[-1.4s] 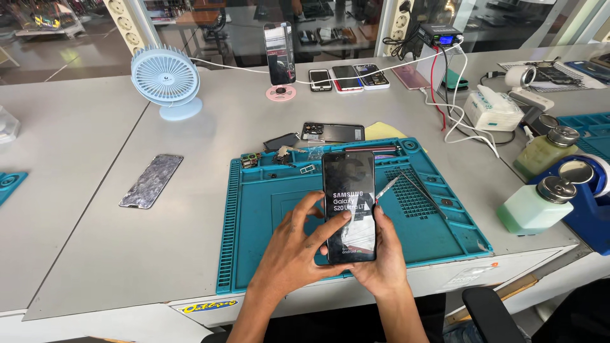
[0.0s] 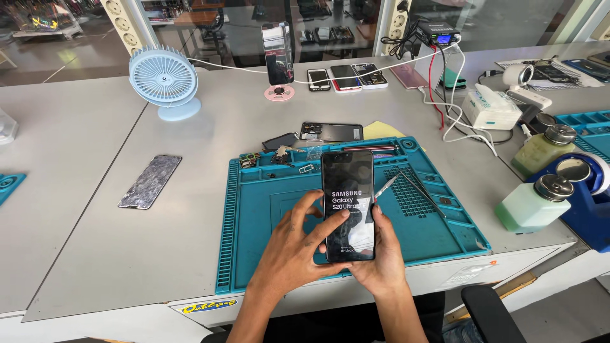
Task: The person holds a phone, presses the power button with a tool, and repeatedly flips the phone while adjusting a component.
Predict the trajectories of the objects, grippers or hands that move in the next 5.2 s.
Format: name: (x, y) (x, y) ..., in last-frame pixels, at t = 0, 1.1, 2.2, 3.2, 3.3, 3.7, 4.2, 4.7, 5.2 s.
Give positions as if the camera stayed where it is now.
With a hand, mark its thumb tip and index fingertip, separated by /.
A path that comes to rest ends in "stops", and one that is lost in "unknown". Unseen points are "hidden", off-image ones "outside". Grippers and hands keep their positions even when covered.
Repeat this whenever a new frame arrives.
right hand: (374, 207)/(347, 198) (374, 206)/(341, 197) (373, 204)/(344, 199) (372, 207)/(339, 204) stops

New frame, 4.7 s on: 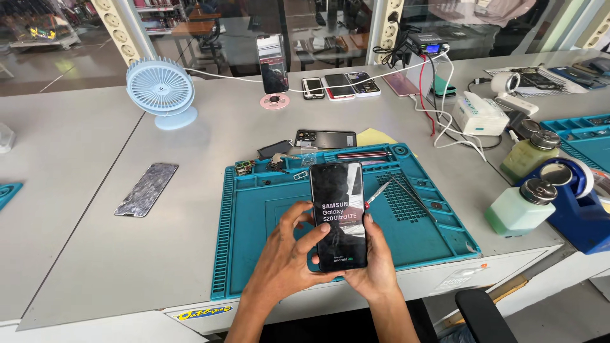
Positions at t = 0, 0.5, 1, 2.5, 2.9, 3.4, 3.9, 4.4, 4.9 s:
black Samsung smartphone: (339, 218) (339, 218) (338, 220) (331, 232) (325, 245) (344, 263) (347, 263) (341, 265) (331, 270)
left hand: (342, 268)/(327, 226) (342, 271)/(324, 220) (341, 270)/(329, 213) (332, 271)/(306, 217) (309, 258)/(287, 221) (317, 299)/(303, 277) (332, 291)/(321, 272) (335, 295)/(323, 271) (351, 314)/(315, 270)
right hand: (365, 214)/(327, 209) (365, 216)/(330, 206) (365, 218)/(332, 209) (362, 228)/(318, 222) (356, 242)/(316, 239) (376, 274)/(361, 260) (373, 277)/(354, 264) (369, 282)/(347, 263) (355, 299)/(336, 260)

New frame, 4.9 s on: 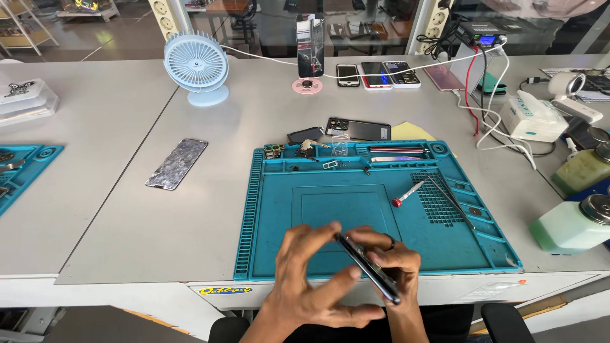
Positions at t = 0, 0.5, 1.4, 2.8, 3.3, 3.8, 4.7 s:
black Samsung smartphone: (367, 268) (360, 220) (355, 231) (368, 211) stops
left hand: (384, 316)/(353, 266) (370, 262)/(354, 189) (356, 238)/(358, 243) (362, 268)/(363, 202) (364, 265)/(365, 202) (360, 266)/(371, 236) (361, 266)/(360, 217)
right hand: (390, 301)/(372, 258) (345, 248)/(369, 218) (356, 238)/(365, 235) (396, 209)/(372, 205) stops

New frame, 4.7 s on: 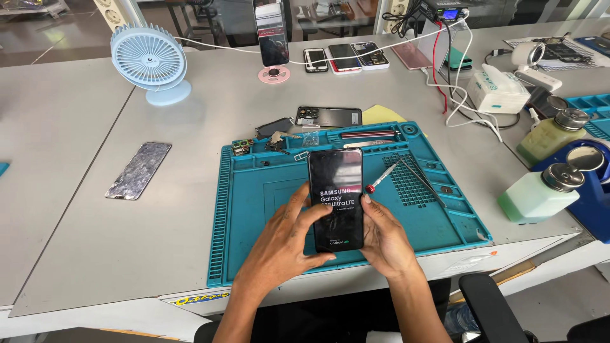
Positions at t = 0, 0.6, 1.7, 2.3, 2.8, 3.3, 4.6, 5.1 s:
left hand: (334, 256)/(327, 208) (333, 258)/(321, 194) (331, 258)/(319, 191) (333, 258)/(322, 192) (332, 258)/(324, 193) (334, 256)/(327, 195) (334, 256)/(325, 193) (335, 257)/(309, 180)

